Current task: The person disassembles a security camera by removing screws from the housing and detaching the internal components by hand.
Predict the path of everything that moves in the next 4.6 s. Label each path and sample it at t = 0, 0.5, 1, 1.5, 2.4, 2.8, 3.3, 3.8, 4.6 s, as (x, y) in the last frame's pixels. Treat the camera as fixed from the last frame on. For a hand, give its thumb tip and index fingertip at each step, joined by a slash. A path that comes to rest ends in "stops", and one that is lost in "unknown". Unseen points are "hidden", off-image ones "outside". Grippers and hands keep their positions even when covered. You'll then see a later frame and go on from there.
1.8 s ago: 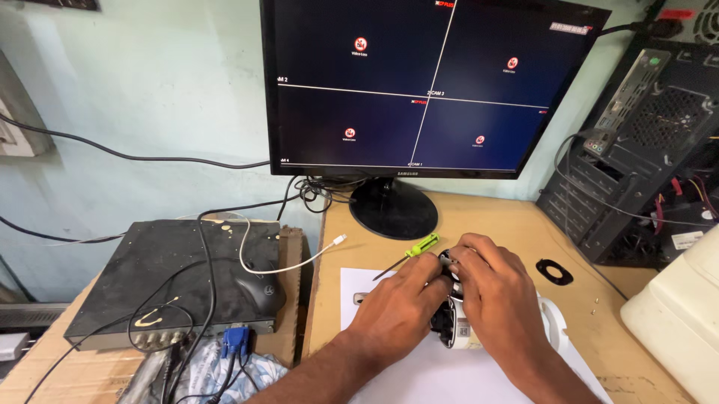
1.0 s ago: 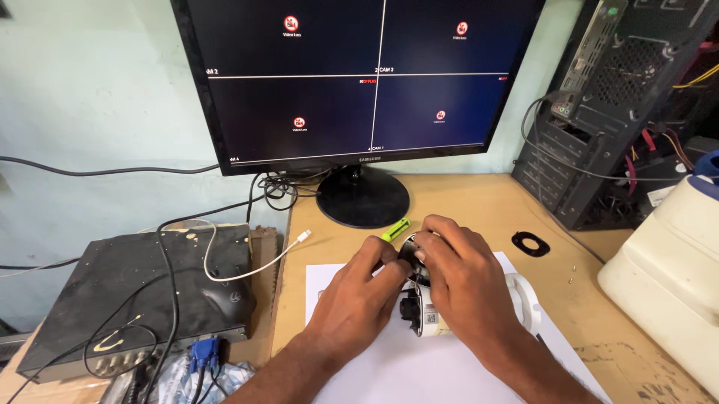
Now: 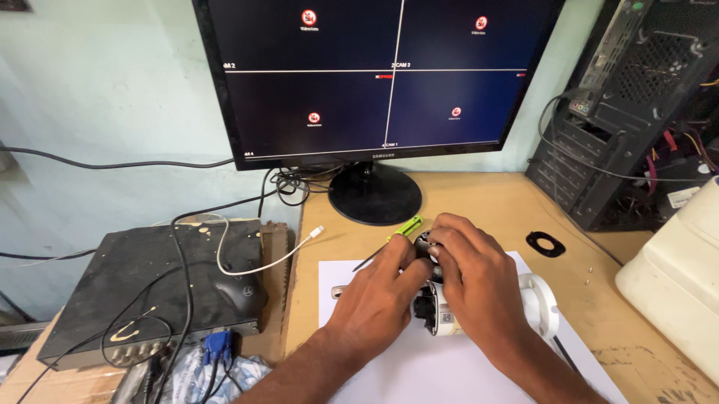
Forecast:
black round camera front cover: (429, 252) (426, 249) (432, 255) (434, 253) (437, 253) (438, 254) (439, 253) (435, 250) (445, 262)
white security camera body: (447, 311) (446, 311) (447, 310) (445, 310) (447, 308) (447, 311) (469, 312) stops
left hand: (402, 290)/(425, 270) (406, 285)/(424, 270) (406, 276)/(410, 242) (419, 276)/(430, 251) (415, 274)/(417, 244) (418, 275)/(415, 246) (418, 267)/(415, 249) (411, 268)/(433, 233) (425, 262)/(437, 244)
right hand: (438, 249)/(436, 238) (435, 249)/(432, 239) (439, 247)/(437, 237) (439, 247)/(439, 237) (441, 246)/(440, 237) (440, 249)/(438, 242) (442, 241)/(436, 224) (455, 201)/(411, 224) (452, 186)/(397, 242)

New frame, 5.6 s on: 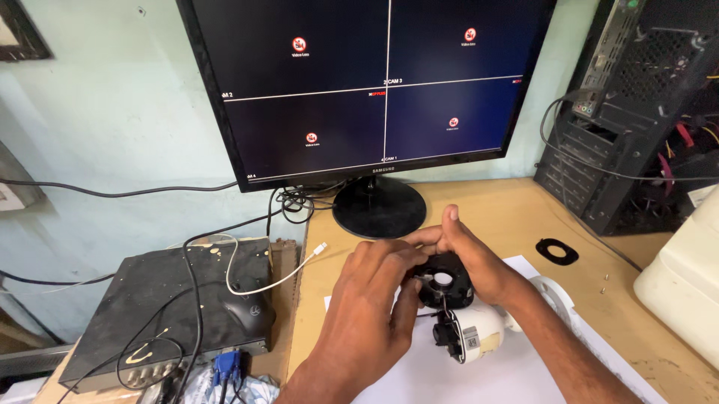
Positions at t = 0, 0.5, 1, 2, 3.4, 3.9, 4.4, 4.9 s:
black round camera front cover: (443, 282) (440, 282) (444, 280) (453, 272) stops
long screwdriver with clear and black handle: (424, 315) (424, 315) (424, 315) (316, 347) (357, 363) (368, 360) (395, 374) (413, 370)
left hand: (412, 288)/(423, 257) (413, 305)/(436, 279) (323, 242)/(327, 227) (304, 376)/(300, 354) (344, 381)/(338, 361) (350, 373)/(350, 366) (388, 388)/(373, 380) (388, 391)/(381, 373)
right hand: (452, 205)/(394, 246) (467, 205)/(389, 243) (439, 217)/(412, 268) (452, 214)/(430, 251) stops

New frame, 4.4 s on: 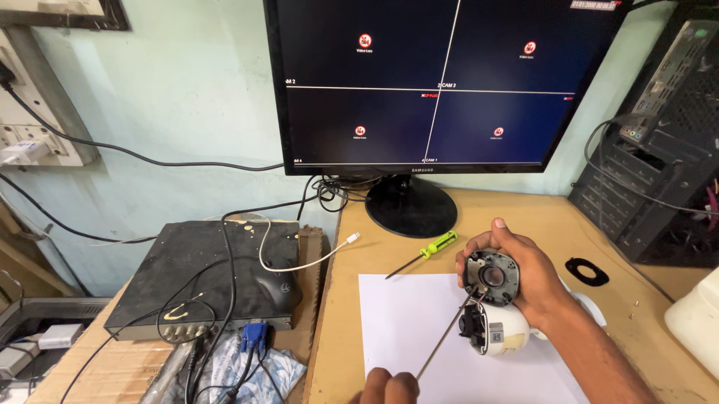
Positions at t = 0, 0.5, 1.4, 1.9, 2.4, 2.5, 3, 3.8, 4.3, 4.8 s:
long screwdriver with clear and black handle: (425, 368) (442, 367) (422, 352) (442, 349) (456, 361) (457, 360) (427, 364) (381, 350) stops
left hand: (413, 381)/(399, 371) (412, 384)/(406, 366) (394, 379)/(407, 349) (408, 369)/(413, 346) (401, 370)/(407, 349) (398, 371)/(406, 351) (392, 369)/(401, 351) (437, 306)/(446, 290) (467, 288)/(456, 279) (471, 293)/(455, 287)
right hand: (498, 221)/(472, 253) (495, 223)/(472, 252) (495, 225)/(473, 258) (495, 227)/(489, 246) (498, 228)/(490, 244) (500, 226)/(491, 243) (515, 212)/(492, 252) (530, 193)/(462, 243) (536, 207)/(450, 243) (545, 207)/(458, 240)

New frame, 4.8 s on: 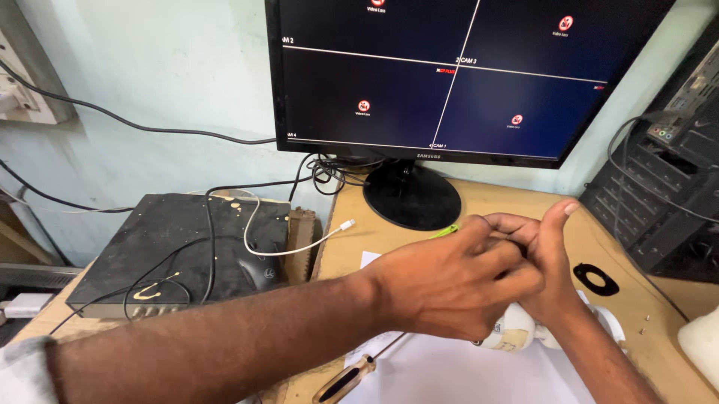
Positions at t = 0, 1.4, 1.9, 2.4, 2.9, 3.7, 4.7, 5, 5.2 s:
black round camera front cover: hidden (494, 269) (498, 268) (499, 268) (505, 271) (510, 277) (505, 276) stops
long screwdriver with clear and black handle: (373, 358) (373, 358) (373, 358) (373, 358) (373, 358) (399, 313) (403, 312) (403, 317) (405, 319)
left hand: (481, 296)/(463, 287) (473, 263)/(466, 238) (476, 262)/(468, 239) (474, 268)/(466, 233) (445, 279)/(418, 257) (374, 348)/(377, 327) (384, 345)/(368, 341) (386, 346)/(367, 358) (386, 355)/(380, 353)
right hand: (572, 203)/(465, 234) (567, 206)/(469, 244) (572, 203)/(475, 243) (558, 200)/(480, 243) (511, 222)/(489, 239) (506, 223)/(489, 243) (481, 273)/(468, 250) (482, 271)/(469, 253) (480, 271)/(470, 256)

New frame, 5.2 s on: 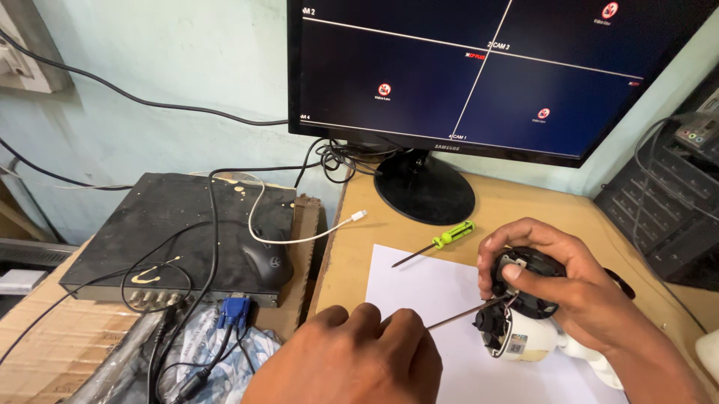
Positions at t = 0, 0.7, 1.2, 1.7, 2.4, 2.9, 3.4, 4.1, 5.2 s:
long screwdriver with clear and black handle: (434, 327) (449, 326) (439, 337) (441, 327) (461, 308) (436, 275) (418, 268) (428, 275) (446, 322)
left hand: (401, 360)/(395, 357) (417, 382)/(410, 369) (406, 372)/(399, 367) (411, 375)/(392, 370) (421, 373)/(402, 363) (392, 276)/(393, 271) (373, 271)/(393, 268) (377, 283)/(385, 277) (399, 401)/(366, 366)
right hand: (502, 274)/(491, 257) (509, 266)/(503, 249) (508, 270)/(508, 256) (507, 269)/(507, 258) (505, 268)/(504, 255) (507, 268)/(503, 255) (506, 268)/(500, 256) (505, 267)/(497, 256) (513, 267)/(511, 249)

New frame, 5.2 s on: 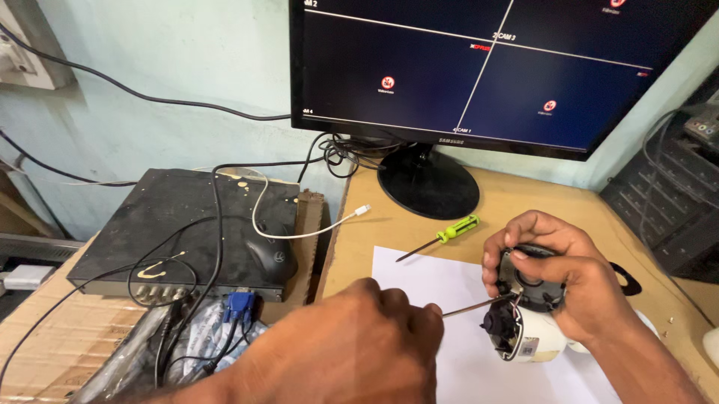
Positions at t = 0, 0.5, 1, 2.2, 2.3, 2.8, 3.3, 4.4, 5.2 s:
black round camera front cover: (531, 278) (530, 278) (528, 278) (530, 279) (532, 279) (530, 280) (524, 275) (526, 273) (539, 264)
long screwdriver with clear and black handle: (449, 314) (441, 306) (444, 288) (425, 287) (426, 289) (435, 306) (453, 324) (456, 326) (471, 328)
left hand: (404, 396)/(370, 361) (389, 369)/(377, 323) (391, 338)/(373, 311) (374, 313)/(401, 283) (371, 320)/(400, 286) (409, 331)/(402, 311) (426, 323)/(414, 337) (441, 350)/(425, 367) (446, 370)/(442, 340)
right hand: (516, 263)/(514, 245) (515, 262)/(512, 248) (513, 260)/(508, 249) (512, 262)/(507, 251) (513, 263)/(508, 252) (515, 261)/(509, 254) (511, 255)/(505, 250) (515, 253)/(506, 246) (533, 240)/(526, 232)

